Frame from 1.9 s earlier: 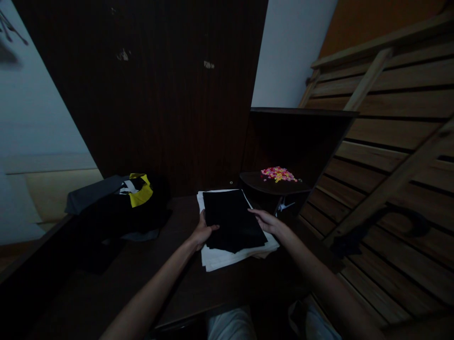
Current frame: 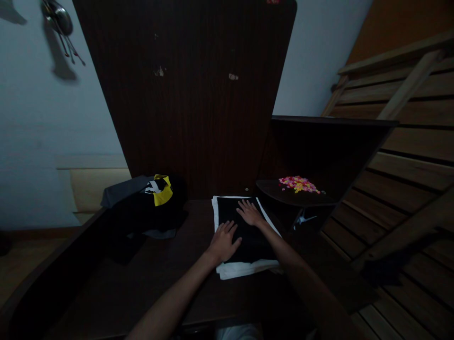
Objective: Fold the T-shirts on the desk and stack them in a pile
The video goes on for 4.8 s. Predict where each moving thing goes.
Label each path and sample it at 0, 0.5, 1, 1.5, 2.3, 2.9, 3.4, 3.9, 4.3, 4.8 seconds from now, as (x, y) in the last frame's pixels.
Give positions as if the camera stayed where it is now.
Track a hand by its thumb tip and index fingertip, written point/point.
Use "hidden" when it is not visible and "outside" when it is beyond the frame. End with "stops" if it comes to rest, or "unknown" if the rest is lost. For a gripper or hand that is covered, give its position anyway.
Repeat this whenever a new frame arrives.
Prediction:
black T-shirt with yellow and white print: (152, 206) (152, 206) (149, 207) (162, 200) (174, 223) (175, 226) (173, 232) (183, 218) (192, 218) (187, 238)
left hand: (241, 239)/(240, 229) (202, 237)/(208, 232) (165, 239)/(171, 235) (159, 229)/(155, 218) (177, 227)/(174, 245) (194, 247)/(189, 244) (185, 217)/(186, 210) (173, 193)/(177, 195) (166, 189)/(168, 194) (161, 206)/(165, 206)
right hand: (236, 210)/(238, 203) (234, 209)/(234, 203) (158, 212)/(163, 204) (190, 181)/(188, 181) (212, 214)/(206, 212) (207, 212)/(202, 213) (200, 230)/(194, 204) (214, 196)/(210, 196) (226, 189)/(221, 177) (225, 214)/(225, 207)

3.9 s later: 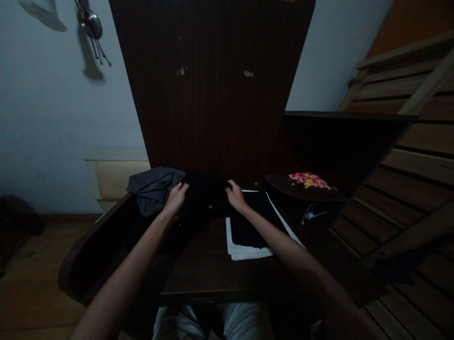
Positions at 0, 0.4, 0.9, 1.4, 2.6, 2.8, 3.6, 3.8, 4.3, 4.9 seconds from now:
black T-shirt with yellow and white print: (199, 204) (207, 204) (201, 223) (204, 212) (205, 228) (204, 229) (206, 222) (205, 223) (205, 224) (208, 222)
left hand: (191, 181)/(193, 183) (185, 176)/(186, 182) (178, 193)/(181, 194) (169, 181)/(171, 186) (187, 205)/(183, 193) (183, 207)/(183, 194) (198, 193)/(199, 186) (196, 211)/(197, 203) (186, 224)/(197, 219) (191, 208)/(191, 202)
right hand: (226, 186)/(223, 187) (239, 179)/(234, 168) (236, 204)/(235, 198) (252, 182)/(251, 182) (201, 208)/(199, 204) (200, 209)/(202, 202) (207, 191)/(207, 195) (207, 201)/(206, 195) (202, 198)/(197, 192) (215, 191)/(212, 190)

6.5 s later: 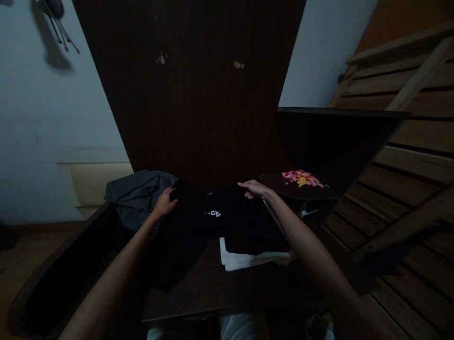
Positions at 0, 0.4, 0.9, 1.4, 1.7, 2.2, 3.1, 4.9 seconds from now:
left hand: (176, 200)/(176, 190) (176, 201)/(176, 190) (176, 200)/(176, 190) (175, 201)/(179, 191) (177, 204)/(182, 198) (179, 212)/(187, 209) (184, 211)/(185, 199) (174, 224)/(171, 224)
right hand: (238, 183)/(240, 189) (244, 215)/(242, 205) (254, 209)/(251, 203) (246, 214)/(249, 217) (238, 201)/(247, 202) (252, 194)/(253, 193) (248, 202)/(253, 200) (245, 200)/(244, 197)

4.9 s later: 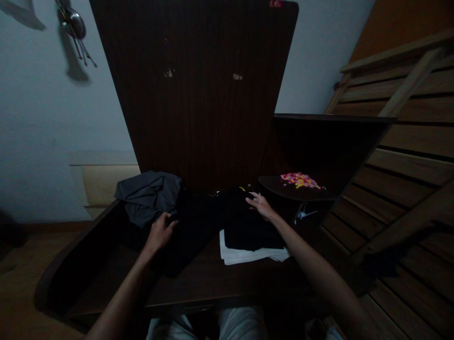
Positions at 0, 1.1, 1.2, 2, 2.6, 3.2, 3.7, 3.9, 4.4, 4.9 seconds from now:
black T-shirt with yellow and white print: (204, 219) (209, 215) (209, 214) (217, 247) (218, 245) (219, 243) (219, 235) (219, 239) (219, 238) (219, 246)
right hand: (244, 200)/(243, 197) (253, 192)/(253, 193) (255, 187)/(255, 188) (246, 196)/(251, 201) (246, 205)/(252, 203) (238, 198)/(243, 196) unknown

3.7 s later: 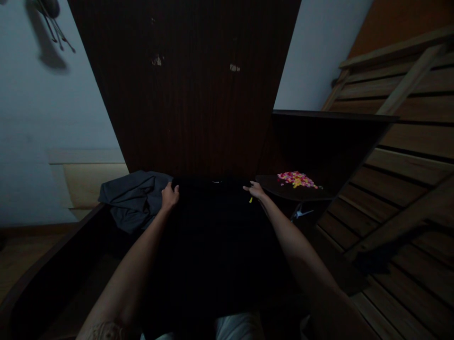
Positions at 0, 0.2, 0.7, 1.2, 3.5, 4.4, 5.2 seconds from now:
black T-shirt with yellow and white print: (215, 238) (215, 242) (215, 242) (215, 249) stops
left hand: (177, 186)/(175, 184) (179, 188)/(177, 185) (180, 185)/(181, 183) (182, 194)/(180, 192) (206, 251)/(206, 251) (201, 215)/(198, 208) (183, 206)/(183, 198)

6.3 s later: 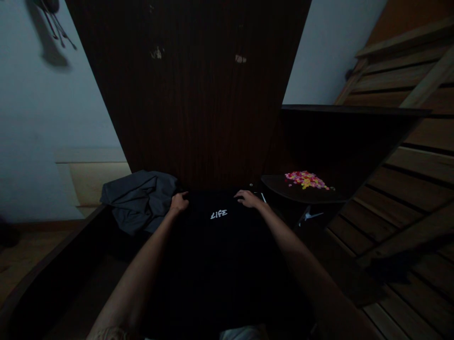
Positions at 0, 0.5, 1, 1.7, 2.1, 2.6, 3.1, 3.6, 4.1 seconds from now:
left hand: (184, 202)/(188, 193) (195, 207)/(199, 205) (204, 217)/(200, 208) (195, 242)/(197, 227) (192, 253)/(195, 238) (181, 260)/(180, 246) (175, 283)/(179, 268) (156, 285)/(168, 255) (163, 247)/(163, 238)
right hand: (240, 200)/(234, 199) (236, 195)/(234, 195) (232, 210)/(233, 202) (250, 240)/(244, 225) (259, 245)/(255, 231) (266, 270)/(260, 255) (269, 276)/(262, 266) (280, 271)/(271, 260) (274, 242)/(270, 240)

